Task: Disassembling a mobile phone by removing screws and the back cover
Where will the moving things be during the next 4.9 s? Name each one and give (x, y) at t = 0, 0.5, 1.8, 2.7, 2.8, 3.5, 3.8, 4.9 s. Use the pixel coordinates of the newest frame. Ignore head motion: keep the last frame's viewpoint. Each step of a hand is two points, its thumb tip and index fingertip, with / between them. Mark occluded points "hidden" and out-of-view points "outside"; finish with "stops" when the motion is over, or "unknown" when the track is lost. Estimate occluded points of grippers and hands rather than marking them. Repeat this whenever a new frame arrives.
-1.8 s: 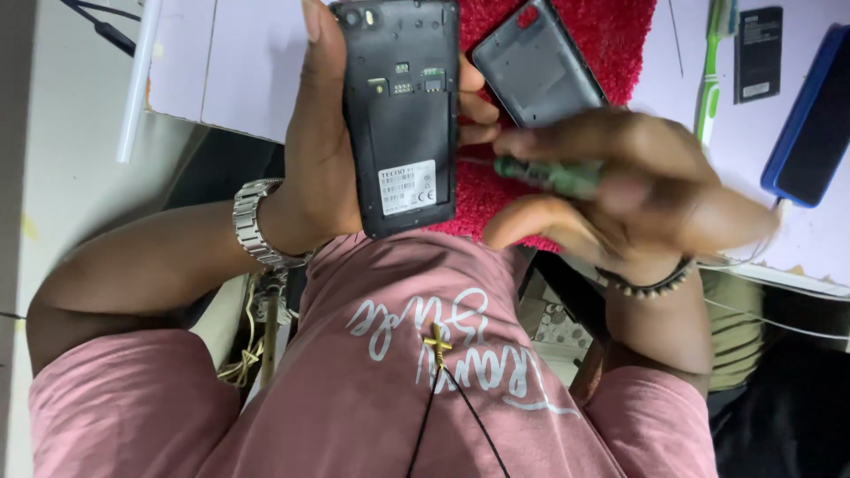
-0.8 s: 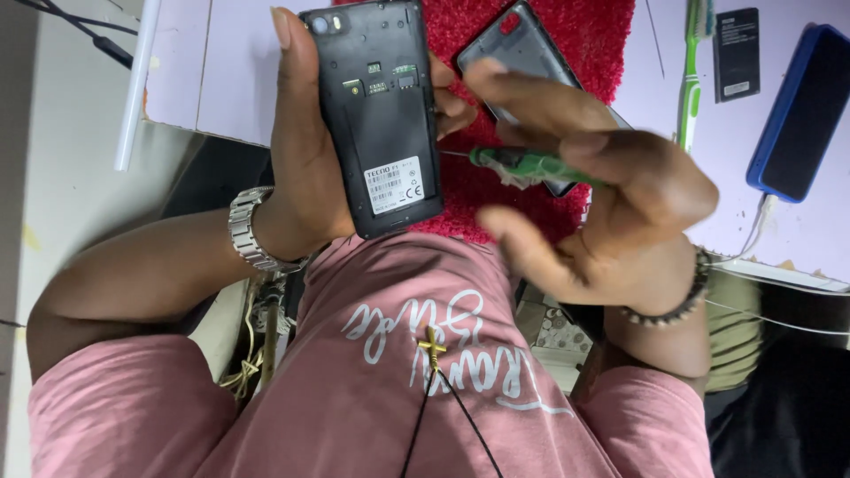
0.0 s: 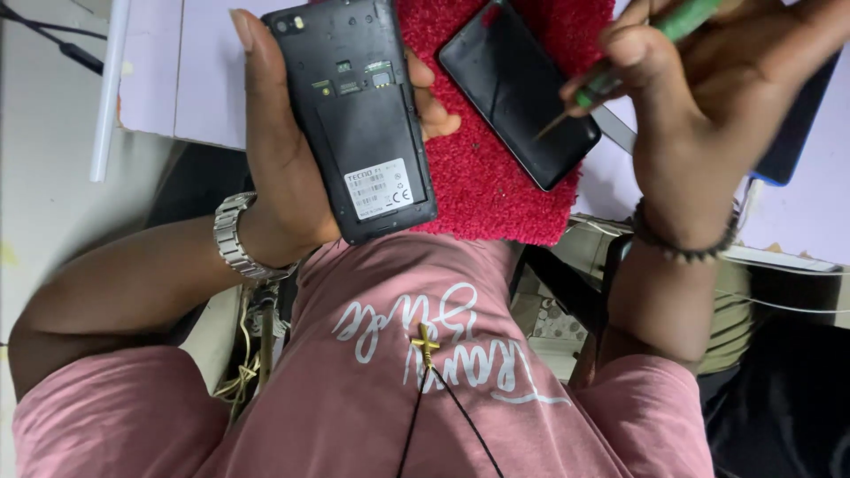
black Tecno phone with cracked screen: (352, 117) (352, 116) (350, 121) (393, 121) (378, 124) stops
green and black screwdriver: (635, 53) (576, 49) (539, 164) (556, 153) (549, 146) (633, 157) (620, 174) (607, 159)
tiny silver screw: hidden hidden hidden (386, 140) (379, 137) (465, 133) (459, 149) (447, 137)
left hand: (239, 34)/(400, 57) (240, 33)/(402, 60) (274, 35)/(397, 58) (304, 53)/(369, 13) (286, 51)/(411, 75) (259, 58)/(445, 90) (250, 58)/(438, 66) (254, 49)/(442, 84)
right hand: (620, 18)/outside outside (576, 159)/(547, 154) (515, 151)/(727, 182) (506, 133)/(718, 171) (618, 155)/(782, 209) (606, 163)/(755, 205) (590, 148)/(746, 181)

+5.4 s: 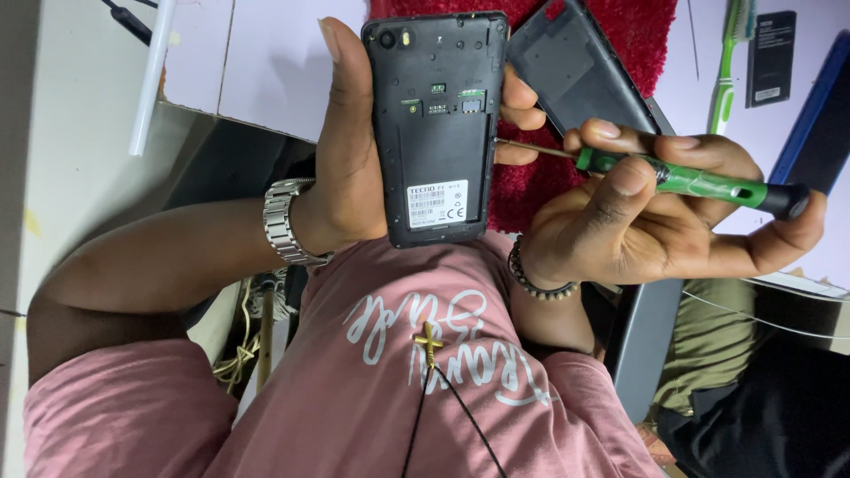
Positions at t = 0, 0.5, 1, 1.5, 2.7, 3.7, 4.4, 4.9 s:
black Tecno phone with cracked screen: (436, 127) (436, 128) (436, 129) (436, 128) (433, 129) (415, 121) (425, 122) (428, 121)
green and black screwdriver: (661, 175) (662, 173) (661, 173) (660, 174) (650, 186) (519, 198) hidden hidden
left hand: (328, 35)/(514, 85) (328, 36)/(515, 88) (329, 35)/(516, 90) (329, 34)/(516, 86) (327, 37)/(511, 96) (316, 35)/(487, 89) (343, 52)/(402, 11) (338, 20)/(499, 90)
right hand: (656, 161)/(804, 212) (648, 165)/(808, 209) (647, 161)/(802, 209) (644, 160)/(809, 212) (628, 157)/(797, 241) (577, 225)/(616, 179) (564, 159)/(680, 175) (537, 179)/(641, 185)

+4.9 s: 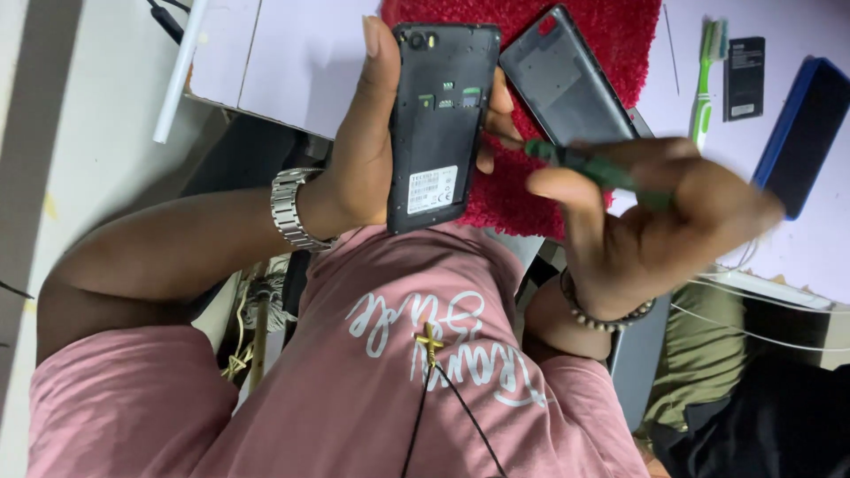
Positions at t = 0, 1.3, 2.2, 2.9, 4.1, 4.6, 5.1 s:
black Tecno phone with cracked screen: (440, 125) (437, 122) (446, 130) (459, 132) (434, 107) stops
green and black screwdriver: (591, 166) (600, 186) (598, 23) stops
black Tecno phone battery: (744, 78) (744, 78) hidden hidden (466, 179) (547, 149) (550, 196)
left hand: (367, 34)/(502, 101) (364, 24)/(511, 103) (363, 36)/(512, 109) (385, 40)/(522, 114) (348, 31)/(507, 80) (339, 18)/(494, 80) (341, 23)/(493, 59)
right hand: (535, 180)/(628, 186) (543, 161)/(630, 165) outside/(625, 44) unknown

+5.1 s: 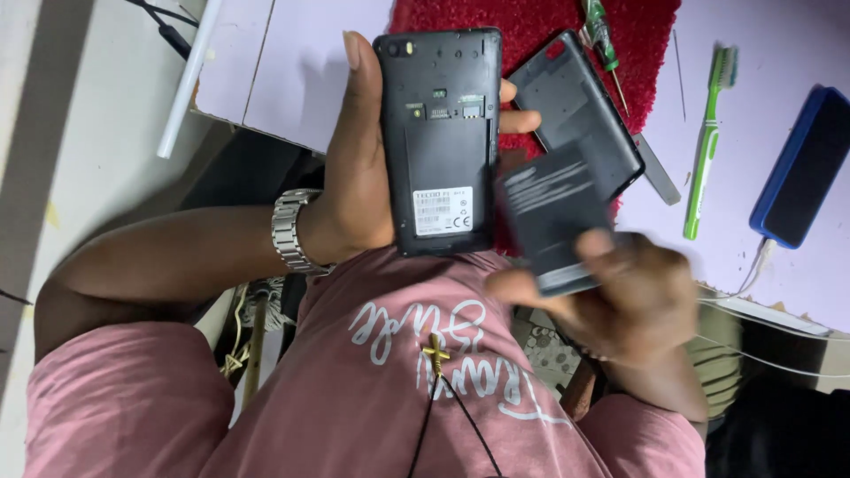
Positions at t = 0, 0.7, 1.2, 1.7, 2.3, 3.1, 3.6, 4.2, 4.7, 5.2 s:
black Tecno phone with cracked screen: (441, 139) (444, 147) (448, 147) (458, 134) (483, 122) (468, 115) (464, 112) (486, 129) (496, 136) (483, 123)
black phone back cover: (578, 113) (578, 113) (578, 113) (578, 113) (578, 113) (581, 121) (563, 123) (486, 129) (495, 136) (482, 123)
black Tecno phone battery: (558, 220) (454, 191) (453, 185) (462, 172) (478, 157) (468, 151) (472, 154) hidden hidden hidden
left hand: (352, 49)/(506, 88) (361, 67)/(511, 113) (368, 65)/(516, 112) (402, 82)/(519, 82) (498, 161)/(523, 87) (423, 90)/(509, 75) (455, 124)/(492, 75) (484, 160)/(501, 110) (486, 175)/(494, 125) (479, 167)/(489, 109)
right hand: (514, 289)/(590, 237) (450, 236)/(463, 208) (445, 243)/(458, 196) (449, 252)/(477, 178) (569, 218)/(617, 147) (582, 194)/(609, 139) (606, 174)/(644, 125) (503, 204)/(557, 134) (505, 210)/(553, 131) (479, 224)/(543, 134)

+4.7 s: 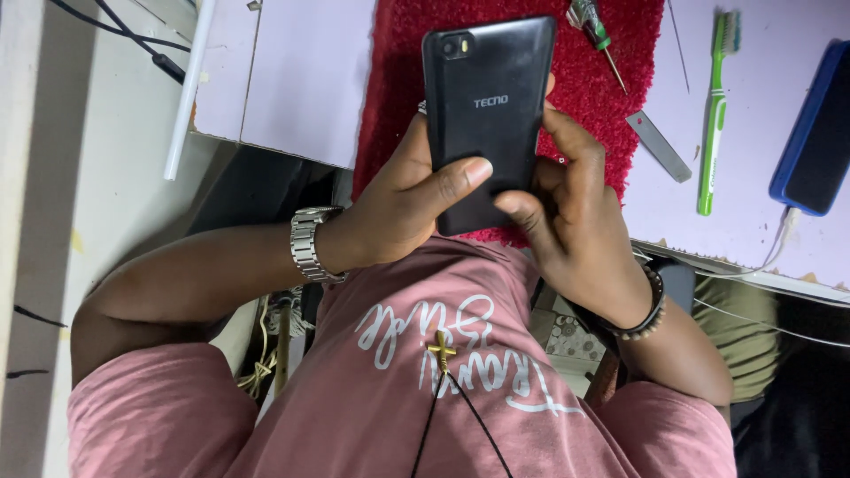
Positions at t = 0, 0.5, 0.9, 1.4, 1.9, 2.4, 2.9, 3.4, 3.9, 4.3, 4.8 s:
black Tecno phone with cracked screen: (486, 125) (471, 112) (516, 119) (505, 138) (513, 136) (516, 145) (521, 155) (527, 159) (524, 160) (498, 149) (558, 122)
black phone back cover: (486, 125) (471, 112) hidden hidden hidden hidden hidden hidden hidden hidden hidden
left hand: (478, 165)/(484, 113) (470, 158)/(478, 97) (479, 257)/(492, 102) (477, 144)/(484, 91) (483, 133)/(483, 80) (488, 144)/(480, 110) (493, 155)/(504, 103) (496, 157)/(516, 101) (496, 159)/(513, 105) (454, 106)/(480, 54) (434, 123)/(496, 60)
right hand: (502, 199)/(545, 113) (475, 215)/(533, 118) (501, 222)/(537, 145) (518, 188)/(525, 153) (574, 188)/(520, 144) (586, 156)/(532, 128) (598, 144)/(517, 110) (605, 141)/(526, 109) (593, 141)/(523, 112) (549, 242)/(502, 106) (653, 124)/(523, 87)

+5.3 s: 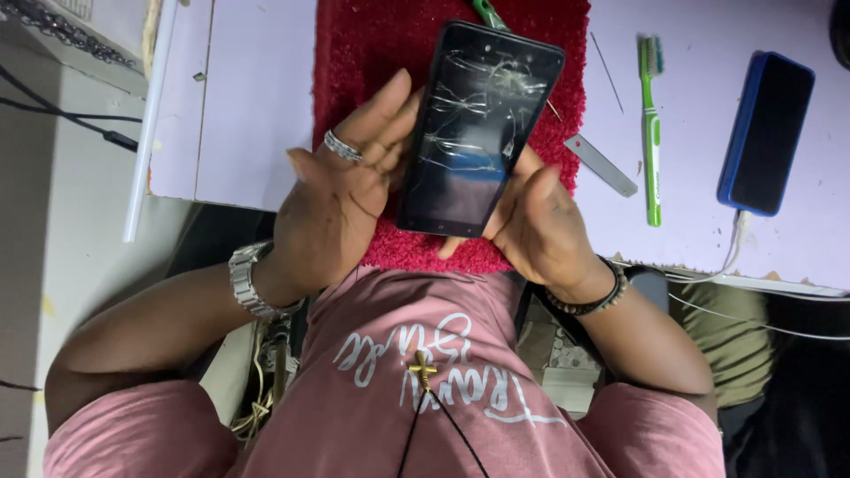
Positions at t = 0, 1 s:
black Tecno phone with cracked screen: (475, 130) (404, 143)
left hand: (288, 157)/(400, 83) (368, 176)/(420, 130)
right hand: (540, 180)/(463, 129) (446, 239)/(436, 201)

